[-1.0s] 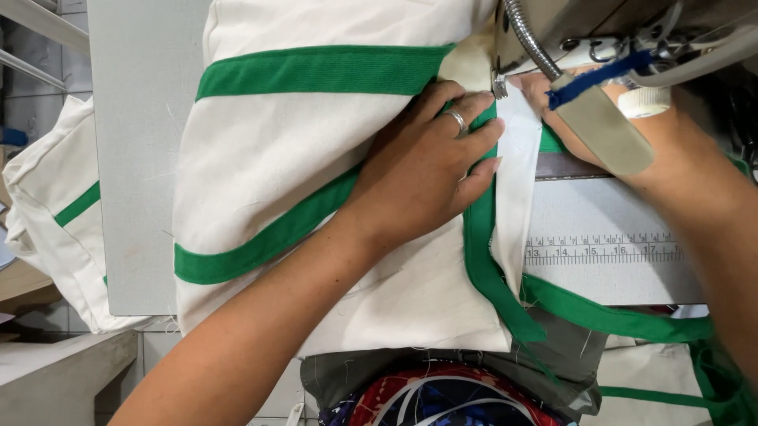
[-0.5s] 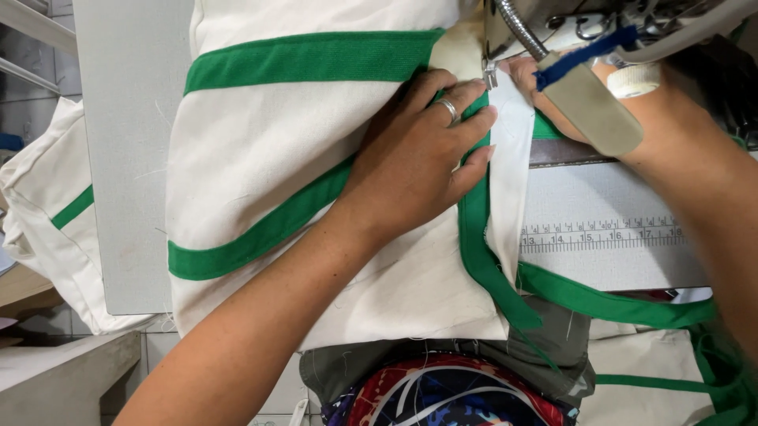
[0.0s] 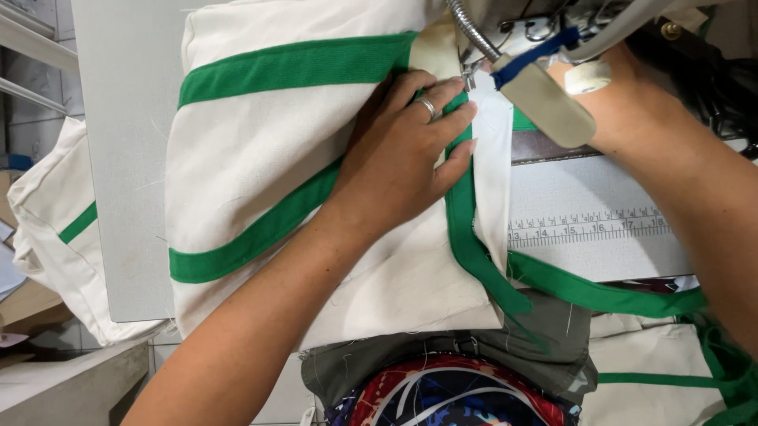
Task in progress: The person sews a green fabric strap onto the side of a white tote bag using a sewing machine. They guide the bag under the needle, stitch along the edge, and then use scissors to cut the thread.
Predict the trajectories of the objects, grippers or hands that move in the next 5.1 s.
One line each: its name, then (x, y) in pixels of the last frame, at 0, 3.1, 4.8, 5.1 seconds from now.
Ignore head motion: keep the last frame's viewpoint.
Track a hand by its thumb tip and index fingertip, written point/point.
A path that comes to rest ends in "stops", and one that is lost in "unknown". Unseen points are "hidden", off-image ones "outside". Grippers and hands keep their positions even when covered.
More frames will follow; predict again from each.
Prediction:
white tote bag with green straps: (326, 154) (314, 145) (307, 138) (304, 140)
left hand: (467, 140)/(470, 110) (454, 161)/(461, 115) (447, 160)/(446, 130) (456, 203)/(454, 126)

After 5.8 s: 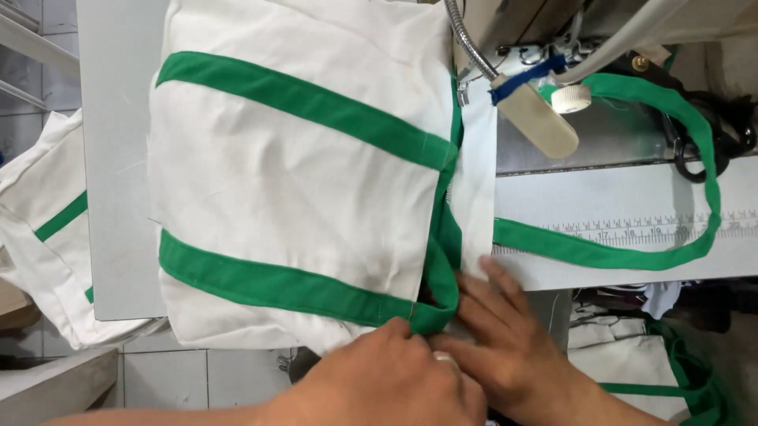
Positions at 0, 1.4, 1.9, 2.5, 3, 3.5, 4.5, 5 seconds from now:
white tote bag with green straps: (320, 172) (319, 191) (323, 191) (329, 200) stops
left hand: (452, 404)/(418, 413) (432, 306)/(403, 273) (471, 206)/(456, 229) (471, 196)/(454, 223) (455, 244)/(462, 198) (450, 239)/(461, 195) (470, 247)/(470, 162) (467, 248)/(466, 167)
right hand: (444, 343)/(431, 343) (464, 264)/(489, 279) (494, 282)/(500, 288) (485, 285)/(476, 255) (478, 285)/(464, 254) (475, 290)/(463, 258) (474, 198)/(476, 135) (473, 213)/(473, 156)

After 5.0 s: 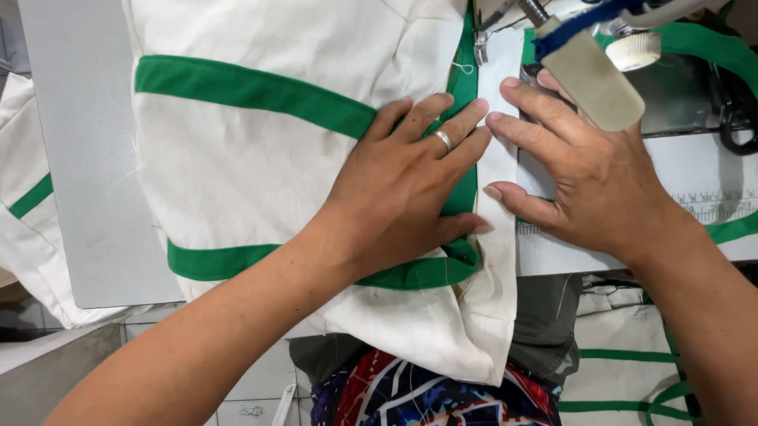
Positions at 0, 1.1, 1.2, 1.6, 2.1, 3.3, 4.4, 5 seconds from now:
white tote bag with green straps: (322, 172) (324, 167) (320, 166) (316, 170) (314, 183) (323, 179) (329, 164) (330, 154)
left hand: (481, 225)/(484, 132) (441, 204)/(453, 180) (442, 198)/(450, 186) (455, 208)/(453, 165) (452, 255)/(451, 220) (462, 252)/(478, 206) (468, 258)/(499, 144) (477, 238)/(487, 129)
right hand: (489, 186)/(492, 119) (491, 216)/(493, 233) (498, 214)/(499, 227) (513, 218)/(516, 228) (508, 228)/(511, 236) (490, 227)/(502, 235) (502, 132)/(492, 102) (495, 171)/(494, 95)

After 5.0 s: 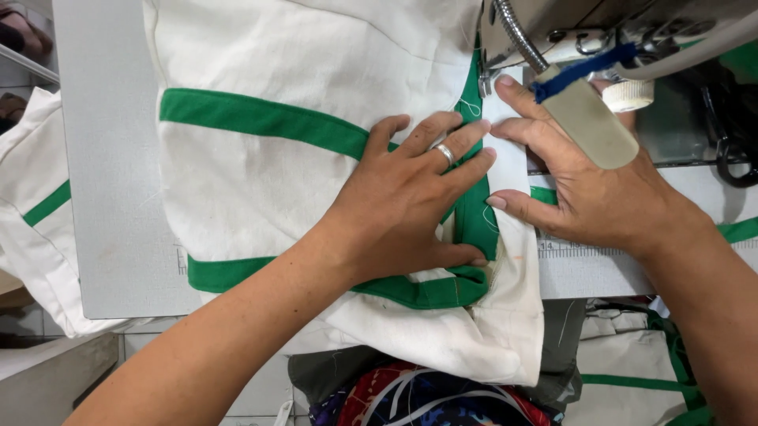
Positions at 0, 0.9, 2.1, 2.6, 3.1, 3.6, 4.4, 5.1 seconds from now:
left hand: (478, 263)/(488, 161) (490, 247)/(494, 142) (461, 268)/(475, 198) (465, 273)/(480, 193) (469, 271)/(484, 192) (478, 276)/(501, 192) (472, 283)/(480, 228) (466, 262)/(468, 231)
right hand: (495, 200)/(495, 129) (508, 279)/(534, 258) (523, 307)/(524, 296) (490, 248)/(500, 261) (506, 252)/(527, 221) (522, 259)/(531, 220) (518, 261)/(503, 230) (502, 266)/(489, 241)

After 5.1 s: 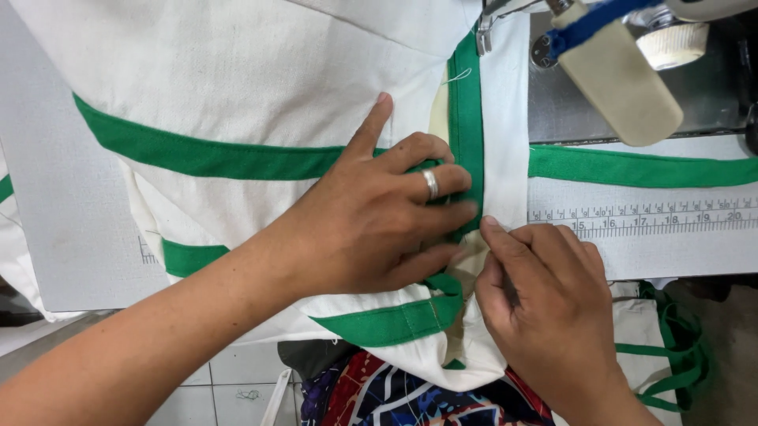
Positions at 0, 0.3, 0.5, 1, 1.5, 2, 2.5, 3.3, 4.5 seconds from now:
white tote bag with green straps: (314, 151) (319, 151) (321, 147) (316, 135) (312, 120) (315, 106) (317, 99) (315, 90) (308, 68)
left hand: (458, 252)/(461, 216) (490, 215)/(487, 142) (499, 219)/(488, 141) (491, 204)/(486, 115) (482, 187)/(487, 90) (485, 173)/(485, 74) (477, 156)/(486, 90) (486, 159)/(483, 97) (480, 140)/(486, 63)
right hand: (498, 253)/(484, 226) (491, 281)/(479, 254) (515, 171)/(510, 133) (494, 202)/(492, 110) (497, 189)/(504, 115) (507, 175)/(512, 106) (515, 174)/(530, 43) (502, 132)/(507, 72) (510, 130)/(504, 51)

